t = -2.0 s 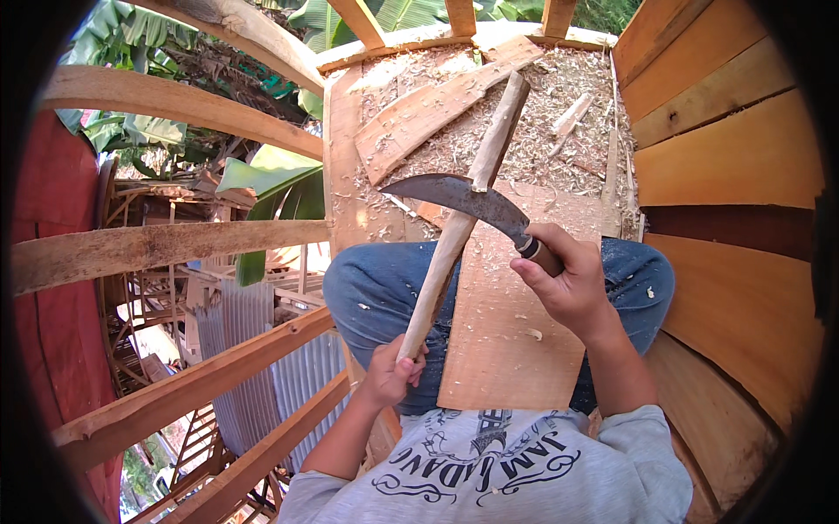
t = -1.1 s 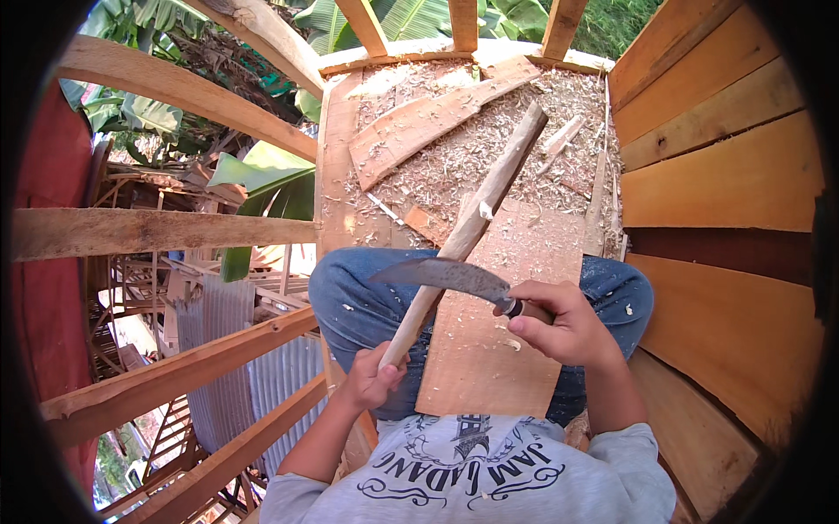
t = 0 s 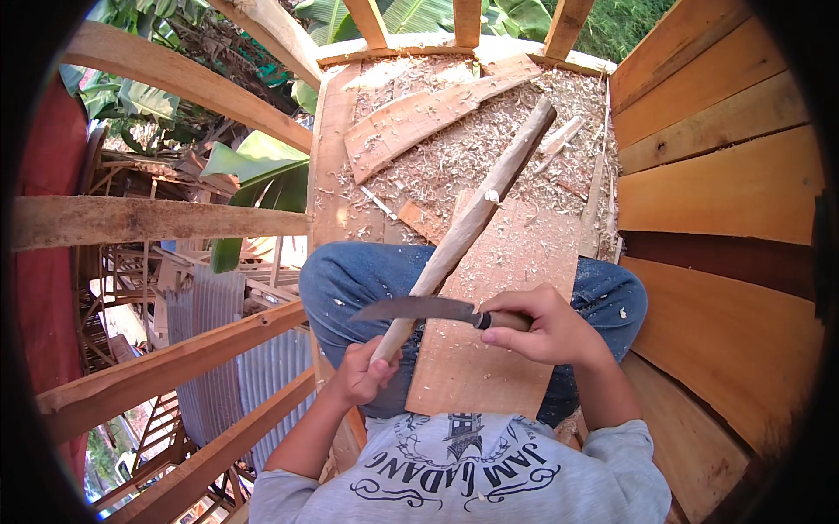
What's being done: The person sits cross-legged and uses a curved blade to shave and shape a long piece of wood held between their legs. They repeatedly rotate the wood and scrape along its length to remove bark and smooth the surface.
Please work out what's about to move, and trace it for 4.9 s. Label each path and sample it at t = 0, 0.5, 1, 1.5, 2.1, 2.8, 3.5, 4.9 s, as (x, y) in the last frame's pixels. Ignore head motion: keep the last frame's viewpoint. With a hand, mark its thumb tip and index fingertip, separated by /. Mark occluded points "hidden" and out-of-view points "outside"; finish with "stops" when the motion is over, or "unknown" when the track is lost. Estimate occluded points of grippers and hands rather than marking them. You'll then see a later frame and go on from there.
curved knife with wooden handle: (446, 309) (507, 215) (501, 219) (473, 262) (505, 212) (452, 288) (665, 167) (643, 145)
long wooden stick: (463, 233) (466, 231) (459, 234) (458, 228) (458, 231) (460, 231) (469, 234) (512, 257)
left hand: (385, 355)/(398, 357) (387, 357)/(399, 356) (385, 356)/(397, 356) (385, 355)/(398, 356) (385, 354)/(398, 355) (386, 352)/(399, 354) (387, 354)/(400, 355) (406, 364)/(405, 346)
right hand: (497, 324)/(491, 307) (533, 283)/(525, 267) (526, 288)/(519, 271) (498, 317)/(497, 289) (523, 281)/(516, 263) (521, 281)/(511, 265) (600, 225)/(591, 214) (630, 168)/(637, 210)

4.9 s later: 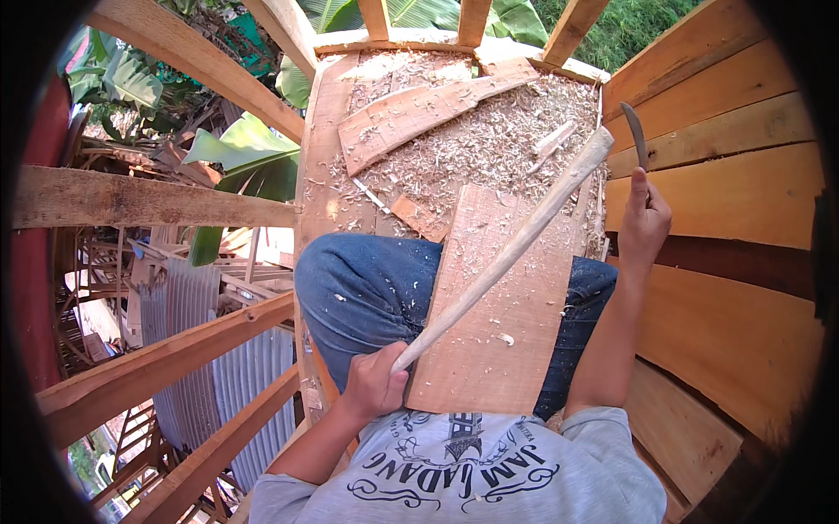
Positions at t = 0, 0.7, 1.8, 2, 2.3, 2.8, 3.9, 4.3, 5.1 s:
curved knife with wooden handle: (641, 152) (527, 185) (495, 210) (445, 276) (480, 207) (463, 216) (494, 158) (459, 218) (505, 176)
long wooden stick: (511, 253) (462, 222) (461, 226) (458, 221) (448, 220) (444, 214) (443, 211) (436, 215) (431, 212)
left hand: (406, 360)/(403, 342) (399, 349)/(402, 334) (399, 346)/(403, 334) (398, 345)/(402, 335) (397, 344)/(401, 337) (395, 342)/(401, 336) (397, 341)/(403, 334) (396, 341)/(401, 334) (385, 348)/(397, 345)
right hand: (629, 173)/(631, 212) (515, 204)/(563, 217) (494, 222)/(535, 229) (473, 246)/(514, 243) (481, 226)/(511, 224) (480, 214)/(511, 215) (487, 202)/(505, 212) (472, 229)/(502, 227) (545, 248)/(539, 215)

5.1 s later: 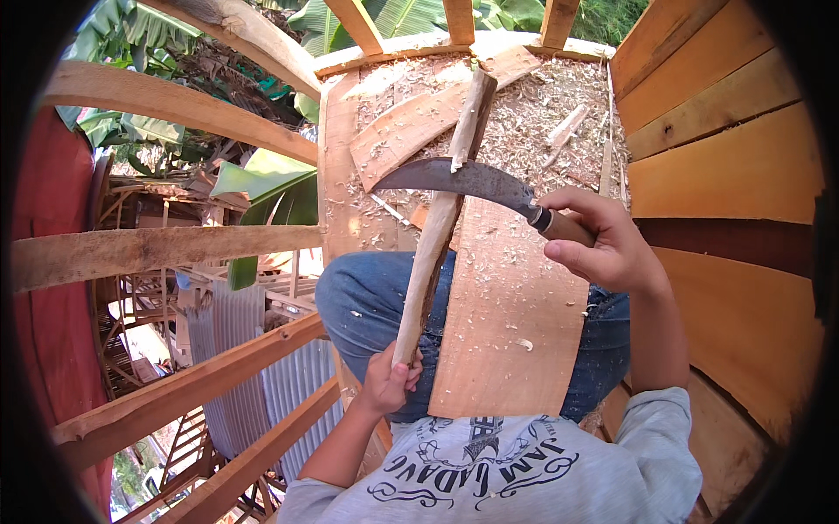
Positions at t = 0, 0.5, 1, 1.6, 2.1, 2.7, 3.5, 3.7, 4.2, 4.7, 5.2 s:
curved knife with wooden handle: (493, 185) (464, 281) (451, 306) (483, 208) (452, 250) (509, 145) (482, 195) (513, 143) (506, 132) (519, 133) (523, 129)
left hand: (403, 360)/(419, 355) (404, 361)/(419, 356) (410, 364)/(420, 356) (429, 374)/(421, 355) (425, 373)/(422, 352) stops
right hand: (542, 256)/(534, 220) (524, 287)/(511, 256) (513, 311)/(498, 290) (519, 288)/(503, 261) (529, 244)/(515, 229) (544, 216)/(531, 215) (523, 254)/(518, 222) (547, 224)/(534, 209) (533, 198)/(528, 197) (553, 193)/(543, 193) (552, 189)/(544, 191)

